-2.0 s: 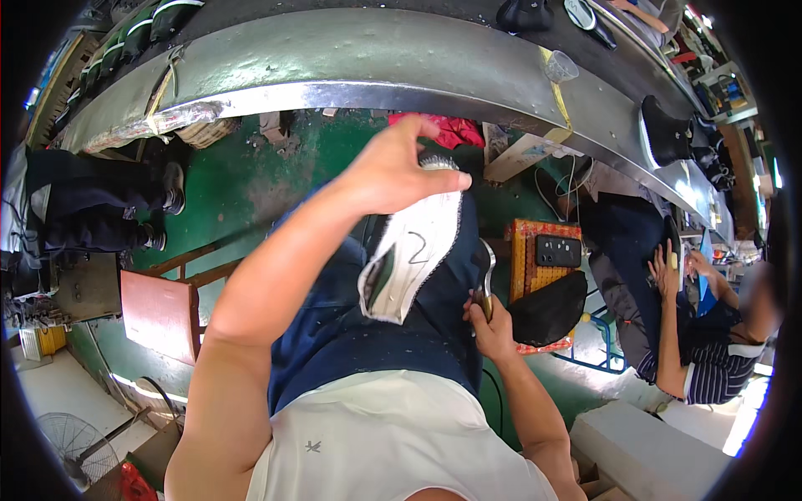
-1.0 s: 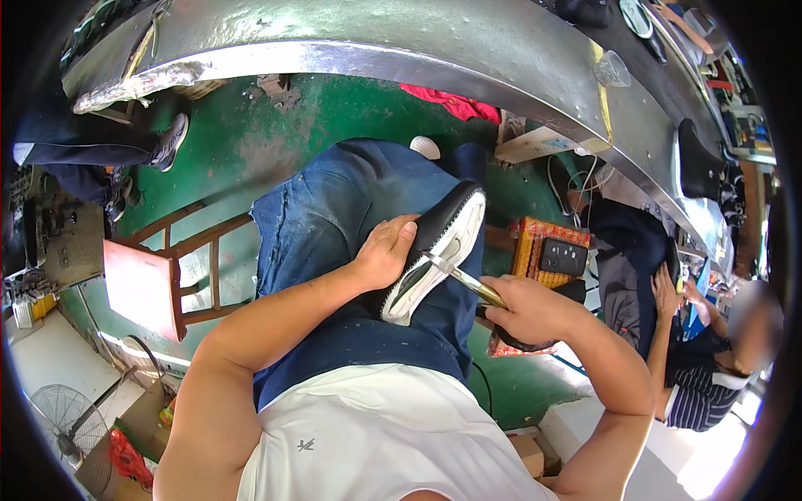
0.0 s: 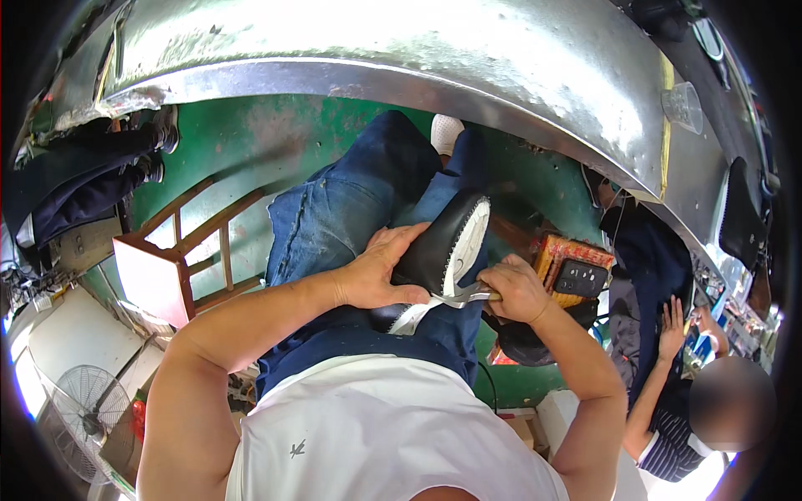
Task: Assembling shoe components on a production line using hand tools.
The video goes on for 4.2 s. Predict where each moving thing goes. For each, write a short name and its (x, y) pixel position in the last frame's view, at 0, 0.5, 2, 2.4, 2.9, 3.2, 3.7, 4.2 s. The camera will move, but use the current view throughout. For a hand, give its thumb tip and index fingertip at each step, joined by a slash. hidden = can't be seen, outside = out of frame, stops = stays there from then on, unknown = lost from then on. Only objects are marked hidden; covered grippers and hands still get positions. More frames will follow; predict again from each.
metal lasting pliers: (469, 296) (476, 296) (494, 260) (480, 237) (483, 281) (437, 316) (426, 304) (442, 323)
left hand: (423, 303)/(424, 223) (435, 295)/(434, 218) (430, 262)/(453, 227) (427, 266)/(442, 220) (435, 263)/(412, 194) (438, 268)/(424, 197) (431, 260)/(416, 193) (423, 287)/(409, 217)
right hand: (487, 296)/(481, 279) (495, 314)/(504, 281) (486, 291)/(475, 291) (484, 260)/(482, 274) (476, 313)/(480, 315) (447, 348)/(461, 328) (445, 330)/(459, 319) (442, 344)/(453, 342)

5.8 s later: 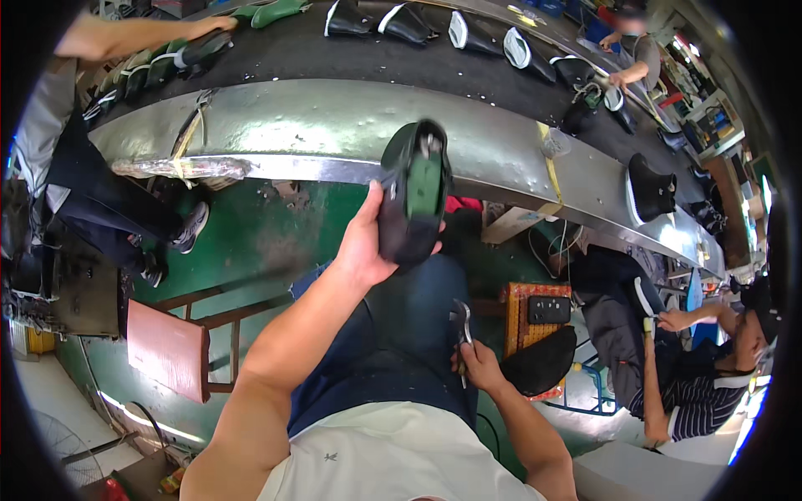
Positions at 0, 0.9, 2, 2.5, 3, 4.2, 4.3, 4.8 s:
black boot with white insole marked 2: (414, 194) (453, 49) (526, 91) stops
metal lasting pliers: (464, 332) (492, 158) (473, 163) (481, 152) (458, 195) (405, 198) (404, 203) (442, 286)
black boot with white insole marked S: (407, 25) (407, 25) (420, 28) (368, 91) (357, 126) (348, 126) stops
left hand: (372, 183)/(423, 192) (457, 78)/(442, 66) (405, 24)/(396, 28) (315, 93)/(314, 96) (382, 88)/(346, 60) (377, 88)/(348, 67) stops
right hand: (463, 344)/(456, 354) (495, 170)/(508, 156) (487, 178)/(498, 155) (486, 165)/(500, 149) (454, 219)/(462, 216) (416, 229)/(430, 228) (414, 242)/(428, 240) (433, 311)/(436, 313)

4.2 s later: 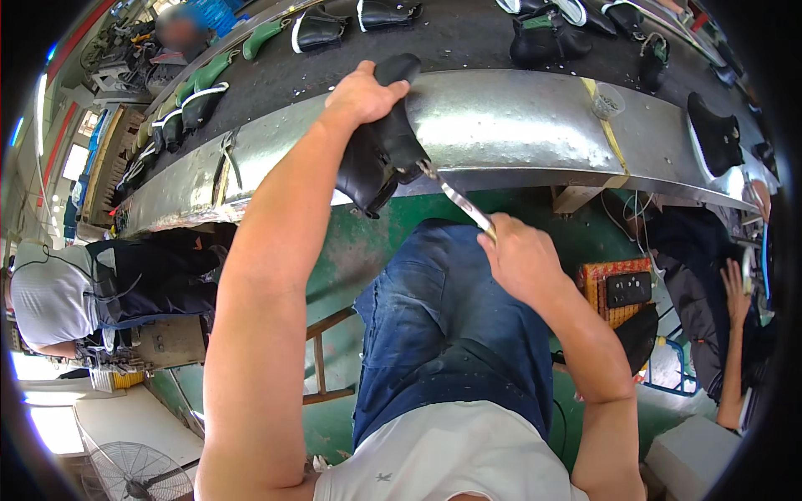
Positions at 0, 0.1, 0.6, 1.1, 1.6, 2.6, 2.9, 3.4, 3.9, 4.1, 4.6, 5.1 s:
metal lasting pliers: (464, 204) (464, 210) (519, 288) (494, 252) (510, 259) (513, 314) (509, 300) (520, 303) (528, 334) (514, 348) (507, 338) (508, 338)
black boot with white insole marked S: (382, 140) (387, 142) (381, 140) (467, 302) (465, 325) (470, 330) (472, 327) (478, 325) (479, 321) (487, 322) (490, 321) (486, 308)
left hand: (404, 86)/(367, 70) (411, 90)/(374, 70) (405, 86)/(368, 70) (452, 341)/(478, 336) (471, 294)/(455, 247) (474, 289)/(478, 258) (475, 280)/(481, 255) (483, 277)/(483, 255) (466, 327)/(455, 287) (473, 344)/(464, 295) (465, 323)/(469, 303) (459, 306)/(458, 292)
right hand: (481, 237)/(496, 233) (481, 252)/(496, 247) (511, 317)/(515, 317) (484, 263)/(487, 265) (490, 297)/(497, 287) (508, 344)/(502, 339) (503, 324)/(510, 326) (518, 325)/(525, 333) (528, 365)/(528, 350) (529, 372)/(527, 343) (527, 362)/(529, 348) (521, 360)/(521, 338)

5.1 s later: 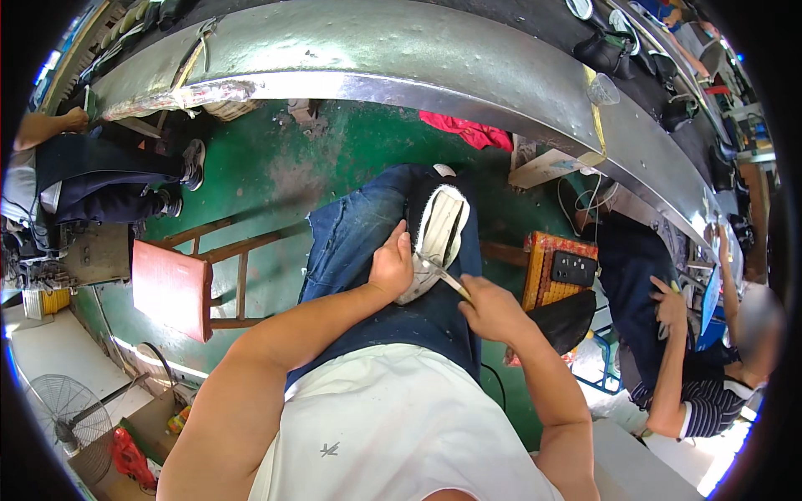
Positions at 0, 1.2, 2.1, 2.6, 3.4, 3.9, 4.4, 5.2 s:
metal lasting pliers: (449, 279) (457, 240) (501, 285) (478, 290) (454, 264) (463, 237) (460, 238) (463, 198)
left hand: (404, 235)/(403, 223) (421, 266)/(435, 238) (443, 241)/(491, 169) (427, 207)/(447, 214) (415, 224)/(425, 210) (431, 240)/(416, 199) (428, 237)/(432, 199) (433, 237)/(422, 197)
right hand: (459, 305)/(462, 283) (462, 254)/(469, 260) (480, 308)/(481, 294) (480, 318)/(483, 298) (455, 285)/(464, 279) (482, 259)/(486, 249) (461, 262)/(455, 268) (473, 217)/(474, 236)

